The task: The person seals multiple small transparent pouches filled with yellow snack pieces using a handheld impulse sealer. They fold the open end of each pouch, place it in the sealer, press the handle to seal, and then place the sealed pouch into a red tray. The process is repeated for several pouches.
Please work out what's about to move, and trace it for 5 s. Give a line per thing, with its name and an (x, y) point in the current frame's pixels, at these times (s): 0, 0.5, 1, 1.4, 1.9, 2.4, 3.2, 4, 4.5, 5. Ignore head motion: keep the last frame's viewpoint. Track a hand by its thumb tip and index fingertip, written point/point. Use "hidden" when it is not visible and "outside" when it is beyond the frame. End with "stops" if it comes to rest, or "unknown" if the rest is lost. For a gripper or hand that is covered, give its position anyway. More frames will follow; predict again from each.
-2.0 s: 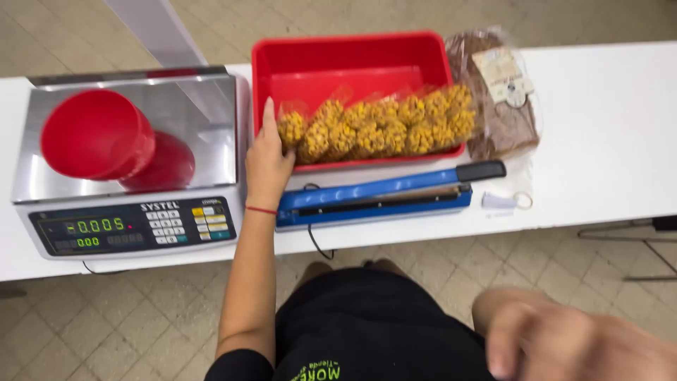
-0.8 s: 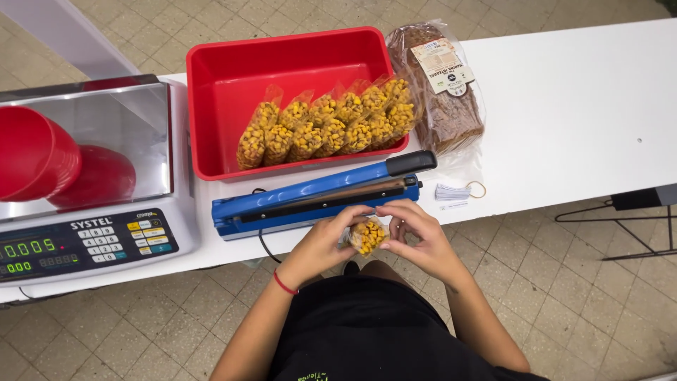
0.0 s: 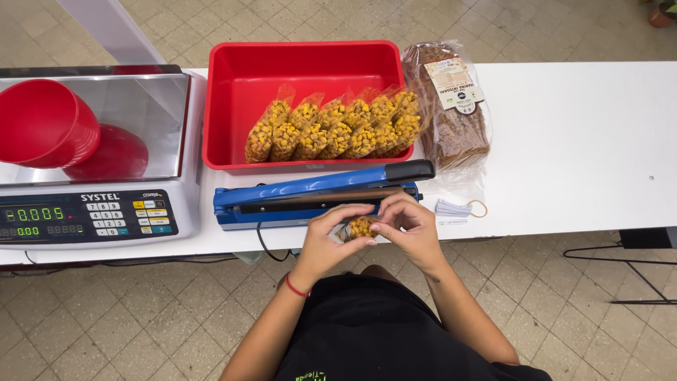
clear pouch of yellow snacks: (360, 228) (364, 226) (342, 229) (314, 244) (325, 245) (324, 243) (320, 248) (319, 244) stops
left hand: (378, 244)/(371, 210) (363, 226)/(354, 221) (326, 225)/(326, 223) (300, 237)/(298, 238) (338, 265)/(344, 236) (328, 243)/(339, 241) (324, 241)/(339, 240) (321, 237)/(336, 238) stops
right hand: (370, 223)/(380, 221) (375, 221)/(376, 215) (359, 234)/(354, 229) (328, 238)/(325, 236) (333, 210)/(332, 209) (339, 186)/(348, 199) (320, 231)/(301, 203) (403, 196)/(391, 179) (393, 169)/(398, 180) (393, 178)/(392, 186)

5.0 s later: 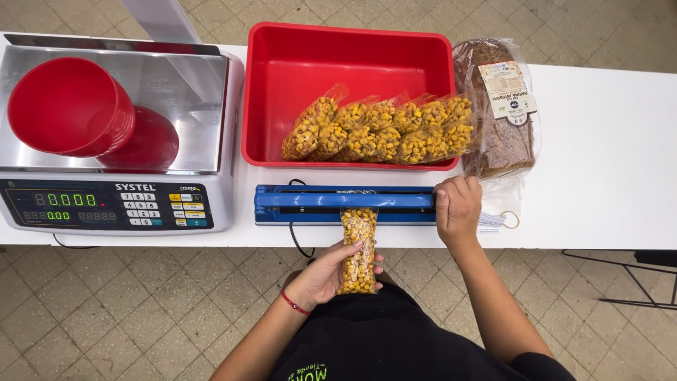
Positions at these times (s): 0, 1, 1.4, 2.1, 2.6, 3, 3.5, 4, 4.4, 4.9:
clear pouch of yellow snacks: (358, 251) (359, 250) (360, 250) (359, 249) (357, 252) (358, 252) (357, 251) (362, 249) (375, 240) (400, 227)
left hand: (364, 242)/(374, 244) (362, 240)/(371, 241) (360, 236)/(370, 232) (355, 235)/(364, 226) (354, 235)/(363, 226) (354, 235)/(361, 226) (353, 237)/(365, 229) (374, 269)/(370, 229) (386, 260)/(391, 222) (392, 230)/(390, 227)
right hand: (442, 189)/(436, 195) (443, 191)/(435, 196) (444, 190)/(437, 196) (499, 178)/(477, 174) (373, 232)/(354, 205) (375, 229)/(355, 207) (376, 197)/(388, 193) (386, 214)/(398, 199) (392, 241)/(410, 221) (485, 224)/(486, 221)

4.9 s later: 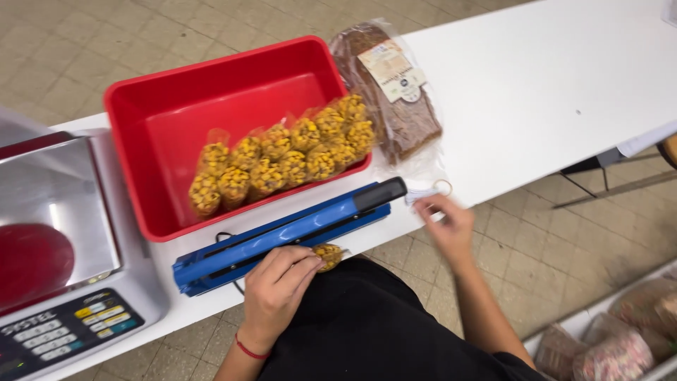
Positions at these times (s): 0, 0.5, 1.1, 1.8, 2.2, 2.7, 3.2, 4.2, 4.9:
clear pouch of yellow snacks: (326, 256) (332, 250) (321, 257) (316, 267) (310, 275) stops
small white paper label: (423, 208) (423, 208) (396, 220) hidden hidden hidden hidden hidden hidden
left hand: (320, 261)/(316, 260) (326, 254)/(325, 252) (312, 257)/(309, 261) (310, 265)/(310, 264) (303, 262)/(301, 267) (305, 260)/(299, 267) (303, 265)/(301, 270) (307, 273)/(306, 270) (311, 274)/(309, 271)
right hand: (415, 208)/(415, 205) (430, 202)/(452, 212) (408, 214)/(421, 206) (313, 257)/(314, 257) (313, 260)/(305, 258) (314, 255)/(314, 250) (314, 256)/(314, 252) (332, 261)/(334, 254) (329, 261)/(323, 261)

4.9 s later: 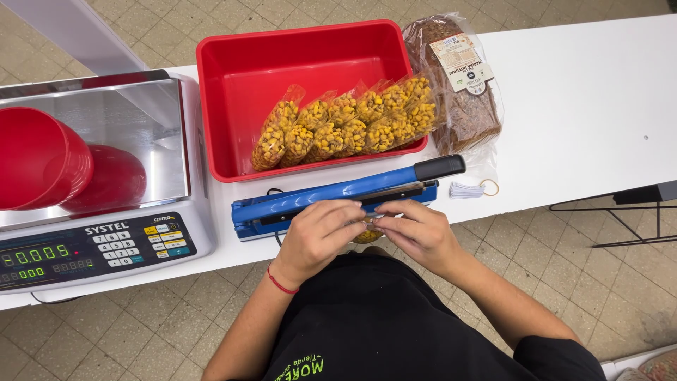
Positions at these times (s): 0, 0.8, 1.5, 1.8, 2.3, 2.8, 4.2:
clear pouch of yellow snacks: (367, 232) (357, 264) (356, 250) (356, 249) stops
left hand: (367, 228)/(366, 225) (348, 294)/(363, 233) (348, 227)/(351, 218) (348, 227)/(351, 218) (350, 226)/(357, 218) stops
right hand: (381, 225)/(375, 223) (377, 253)/(370, 254) (359, 193)/(357, 191) (397, 179)/(394, 170) (417, 168)/(419, 168) (415, 168)/(413, 178) (413, 170)/(409, 178)

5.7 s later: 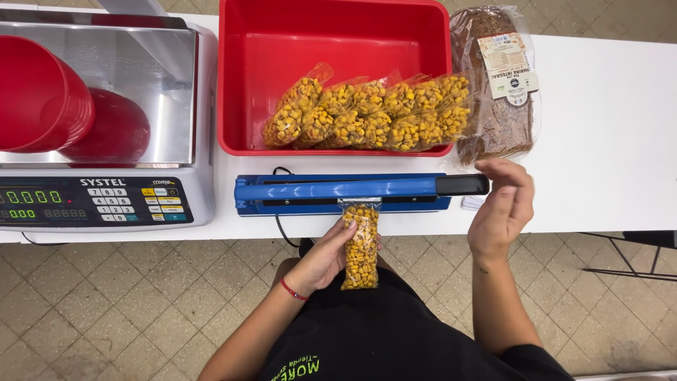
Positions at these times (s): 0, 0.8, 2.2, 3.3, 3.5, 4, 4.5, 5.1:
clear pouch of yellow snacks: (361, 246) (360, 251) (359, 257) (249, 24) (246, 25) (239, 26) stops
clear pouch of yellow snacks: (307, 90) (307, 90) (307, 90) (307, 90) (307, 90) (307, 90) (283, 46) (346, 261)
small white paper label: (360, 201) hidden (369, 215) hidden hidden hidden hidden hidden
left hand: (355, 223)/(360, 211) (337, 206)/(369, 210) (367, 266)/(377, 231) (257, 10)/outside (246, 4)/outside (293, 72)/(323, 48) (272, 23)/(267, 29) (331, 241)/(322, 247)
right hand: (508, 186)/(487, 171) (351, 235)/(337, 197) (431, 204)/(445, 185) (514, 132)/(507, 128) (511, 128)/(502, 125) (518, 136)/(509, 131) (550, 204)/(539, 192) (379, 299)/(381, 249)

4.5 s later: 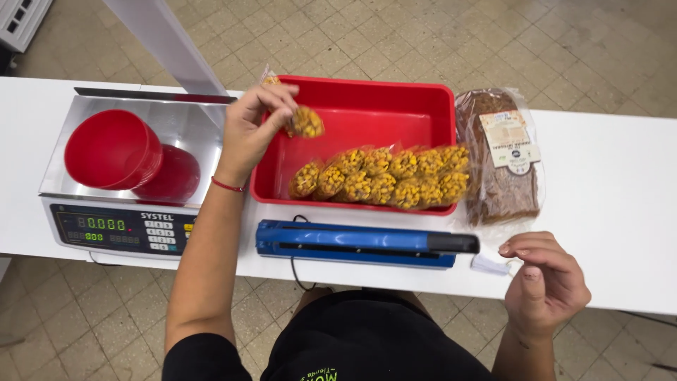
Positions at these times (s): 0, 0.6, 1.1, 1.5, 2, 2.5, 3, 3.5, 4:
clear pouch of yellow snacks: (305, 122) (337, 302) (370, 286) (376, 274) (380, 277) (370, 277) (365, 290) stops
left hand: (292, 109)/(289, 113) (317, 278)/(310, 282) (356, 285)/(351, 290) (369, 279)/(367, 274) (364, 273)/(365, 271) (353, 271)/(354, 268) (376, 314)/(379, 278) (370, 281)/(383, 274) (365, 275)/(377, 270)
right hand: (527, 266)/(519, 255) (354, 336)/(361, 291) (388, 290)/(386, 288) (391, 275)/(388, 274) (407, 269)/(403, 269) (385, 274)/(384, 273) (376, 280)/(374, 280) (388, 240)/(397, 243) (371, 271)/(361, 250)

